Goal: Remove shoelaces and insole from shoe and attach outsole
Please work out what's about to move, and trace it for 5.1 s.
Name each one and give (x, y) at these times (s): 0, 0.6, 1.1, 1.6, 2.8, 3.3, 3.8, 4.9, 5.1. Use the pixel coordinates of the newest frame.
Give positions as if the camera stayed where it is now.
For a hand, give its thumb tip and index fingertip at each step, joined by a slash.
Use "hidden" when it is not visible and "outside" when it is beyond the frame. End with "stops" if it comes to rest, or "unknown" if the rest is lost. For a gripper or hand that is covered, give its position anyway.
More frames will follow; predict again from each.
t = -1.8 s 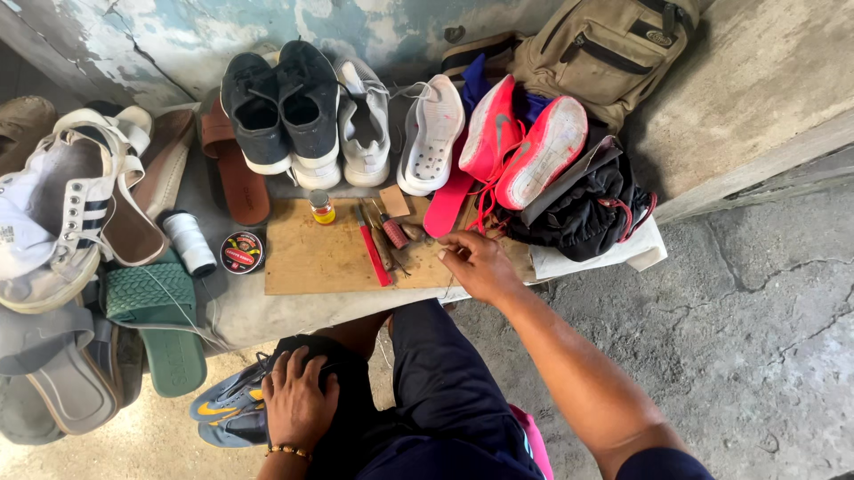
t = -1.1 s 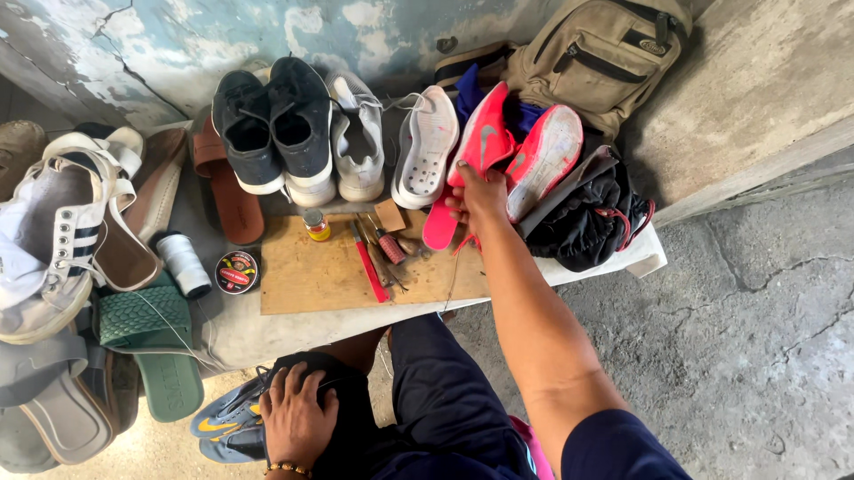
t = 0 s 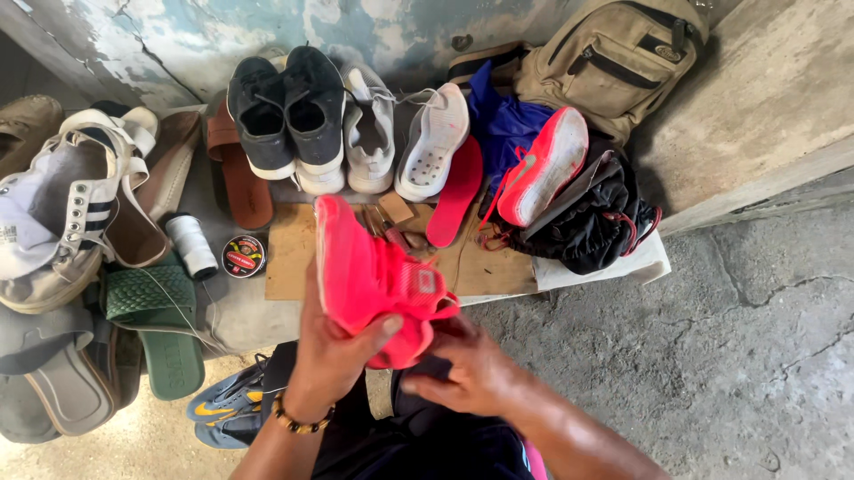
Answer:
neon pink shoe upper: (378, 283) (323, 302) (263, 363) (319, 376) (351, 333) (376, 345) (368, 342) (372, 327) (374, 311)
white perforated outsole: (435, 141) (433, 137) (369, 325) (291, 468) stops
neon pink shoelace: (396, 267) (358, 301) (303, 342) (335, 344) (386, 322) (374, 329) (378, 317) (343, 307) (337, 304)
left hand: (397, 318)/(341, 240) (335, 348)/(345, 293) (244, 416)/(320, 319) (307, 371)/(348, 338) (373, 329)/(368, 315) (354, 327)/(353, 314) (364, 366)/(374, 345) (310, 317)/(308, 294) (365, 327)/(369, 304)
right hand: (404, 381)/(401, 348) (436, 170)/(434, 170) (448, 321)/(428, 300) (428, 341)/(423, 321) (423, 312)/(408, 287) (425, 309)/(409, 297) (424, 299)/(407, 290) (416, 317)/(416, 305) (405, 316)/(408, 306)

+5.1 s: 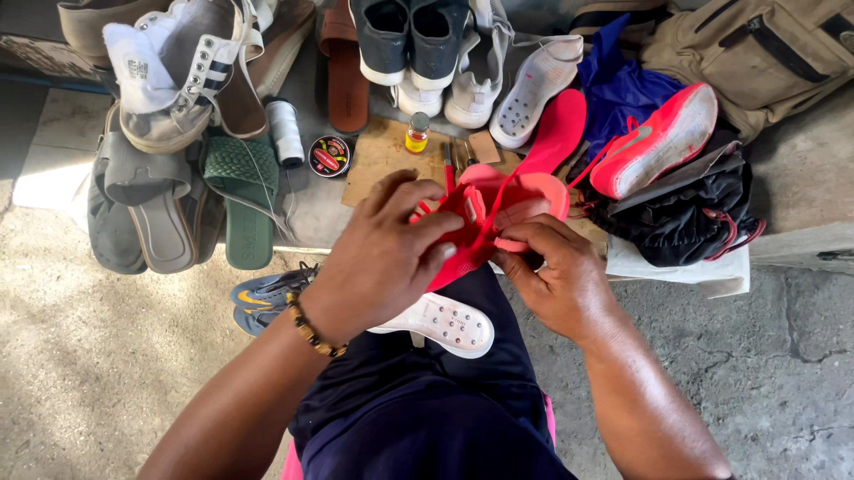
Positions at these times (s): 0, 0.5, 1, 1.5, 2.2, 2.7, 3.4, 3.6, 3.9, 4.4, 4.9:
neon pink shoe upper: (480, 224) (482, 232) (467, 243) (481, 233) (443, 266) (466, 254) (446, 276) (457, 261) (476, 244) (458, 261) (458, 262)
neon pink shoelace: (434, 213) (464, 242) (431, 222) (454, 252) (413, 235) (457, 267) (412, 258) (399, 240) (418, 220) (433, 225) (460, 265)
left hand: (452, 245)/(462, 223) (447, 262)/(442, 264) (393, 223)/(394, 186) (450, 256)/(449, 254) (387, 184)/(388, 185) (435, 274)/(445, 278) (416, 231)/(405, 222) (412, 239)/(402, 220) (441, 257)/(427, 249) (430, 255)/(430, 251) (441, 322)/(436, 317)
right hand: (490, 245)/(497, 237) (482, 259)/(485, 251) (491, 260)/(497, 251) (482, 264)/(483, 258) (469, 296)/(469, 293) (475, 283)/(478, 275) (480, 288)/(485, 280) (483, 281)/(484, 270) (468, 285)/(468, 275) (482, 266)/(500, 229) (500, 236)/(502, 242)

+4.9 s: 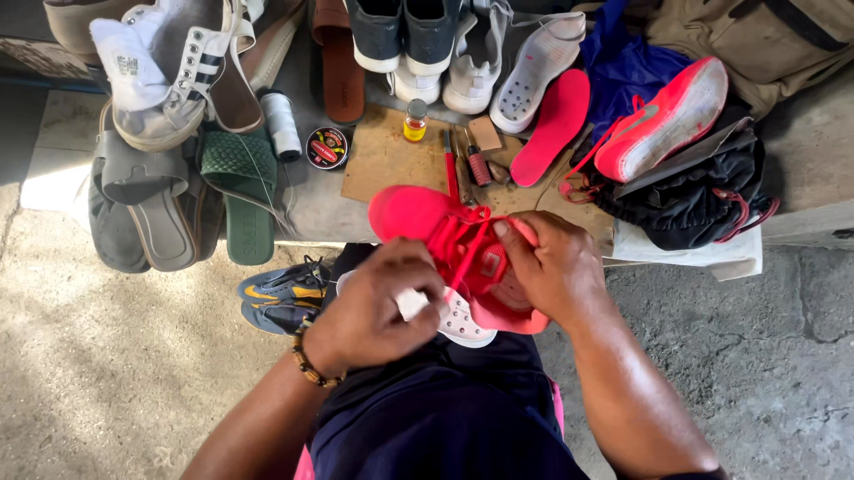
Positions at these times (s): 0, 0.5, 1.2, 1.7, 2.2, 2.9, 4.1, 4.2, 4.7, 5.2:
neon pink shoe upper: (460, 251) (462, 256) (467, 255) (461, 233) (458, 244) (459, 248) (458, 256) (458, 255) (453, 251) (461, 262)
neon pink shoelace: (462, 253) (462, 224) (464, 235) (435, 277) (455, 220) (440, 255) (464, 235) (464, 233) (440, 228) (454, 232)
left hand: (444, 312)/(439, 307) (462, 250)/(454, 252) (461, 247)/(458, 242) (454, 413)/(455, 419) (432, 239)/(440, 226) (432, 250)/(433, 253) (444, 239)/(433, 245) (440, 238)/(433, 245) (431, 249)/(422, 210) (442, 232)/(435, 235)
right hand: (503, 222)/(505, 229) (493, 249)/(484, 225) (491, 248)/(486, 230) (502, 221)/(504, 214) (499, 240)/(493, 221) (488, 242)/(481, 225) (490, 262)/(479, 247) (485, 259)/(479, 251) (493, 245)/(490, 236) (487, 256)/(489, 248)

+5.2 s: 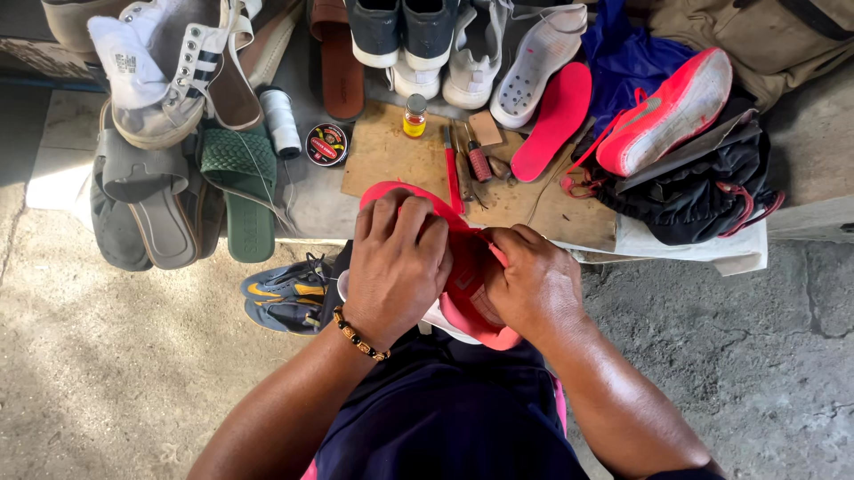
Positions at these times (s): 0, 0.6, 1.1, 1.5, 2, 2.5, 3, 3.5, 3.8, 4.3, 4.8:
neon pink shoe upper: (460, 260) (462, 254) (464, 237) (458, 229) (459, 249) (461, 240) (460, 249) (463, 244) (448, 224) (449, 235) (462, 236)
neon pink shoelace: (454, 229) (453, 247) (422, 231) (453, 263) (477, 249) (447, 287) (427, 272) (459, 288) (466, 343) (442, 188) (451, 220)
left hand: (441, 230)/(435, 233) (456, 241)/(445, 217) (381, 223)/(378, 225) (439, 302)/(480, 229) (446, 239)/(439, 237) (439, 236)/(449, 217) (428, 192)/(416, 196) (417, 185)/(409, 155) (474, 243)/(426, 245) (423, 237)/(417, 239) (441, 246)/(432, 250)
right hand: (487, 254)/(489, 246) (492, 253)/(489, 235) (511, 231)/(514, 223) (500, 238)/(501, 228) (498, 246)/(490, 230) (502, 243)/(498, 226) (499, 255)/(489, 242) (511, 251)/(507, 240) (486, 257)/(484, 230) (470, 243)/(497, 192) (457, 231)/(458, 219)

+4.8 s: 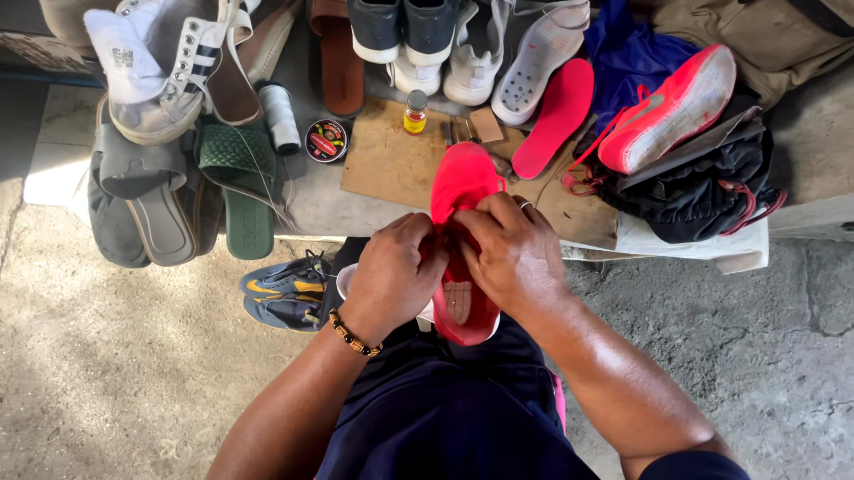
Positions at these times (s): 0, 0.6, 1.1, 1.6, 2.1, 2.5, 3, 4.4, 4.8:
neon pink shoe upper: (462, 233) (458, 237) (458, 233) (443, 234) (446, 249) (430, 219) (435, 230) (429, 230) (427, 249)
neon pink shoelace: (451, 217) (445, 240) (437, 229) (453, 243) (442, 249) (462, 218) (439, 234) (453, 261) (485, 180)
left hand: (440, 243)/(432, 247) (436, 255)/(444, 233) (426, 239)/(421, 231) (412, 228)/(413, 209) (433, 239)/(424, 221) (415, 219)/(404, 213) (407, 216)/(398, 211) (416, 223)/(407, 222) (404, 253)/(403, 241)
right hand: (457, 228)/(458, 216) (466, 228)/(471, 230) (450, 252)/(458, 232) (486, 246)/(484, 239) (456, 224)/(455, 218) (505, 218)/(511, 196) (459, 236)/(463, 240) (462, 201)/(449, 175) (529, 141)/(530, 140)

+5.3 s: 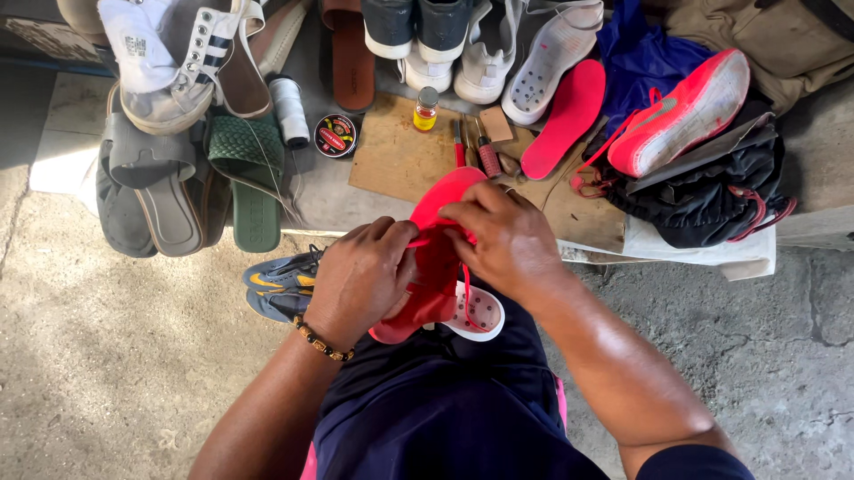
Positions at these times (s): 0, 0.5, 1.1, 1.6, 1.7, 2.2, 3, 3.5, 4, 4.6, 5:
neon pink shoe upper: (427, 256) (410, 272) (422, 275) (401, 268) (402, 265) (409, 257) (380, 266) (356, 271) (399, 170) stops
neon pink shoelace: (464, 267) (482, 219) (478, 236) (453, 256) (457, 254) (451, 261) (443, 246) (528, 205) (486, 235) (480, 240) (497, 234)
left hand: (410, 252)/(410, 238) (390, 268)/(388, 257) (401, 269)/(398, 261) (382, 258)/(378, 249) (384, 255)/(379, 246) (388, 252)/(386, 237) (356, 261)/(360, 243) (334, 266)/(338, 249) (369, 170)/(363, 166) (386, 192)/(373, 177) (512, 257)/(523, 209)
right hand: (448, 231)/(444, 213) (528, 183)/(537, 163) (509, 176)/(512, 173) (465, 236)/(462, 230) (460, 251)/(458, 242) (451, 251)/(451, 249) (454, 247)/(451, 228) (557, 170)/(560, 177) (514, 221)/(517, 240) (490, 233)/(494, 236) (500, 228)/(497, 228)

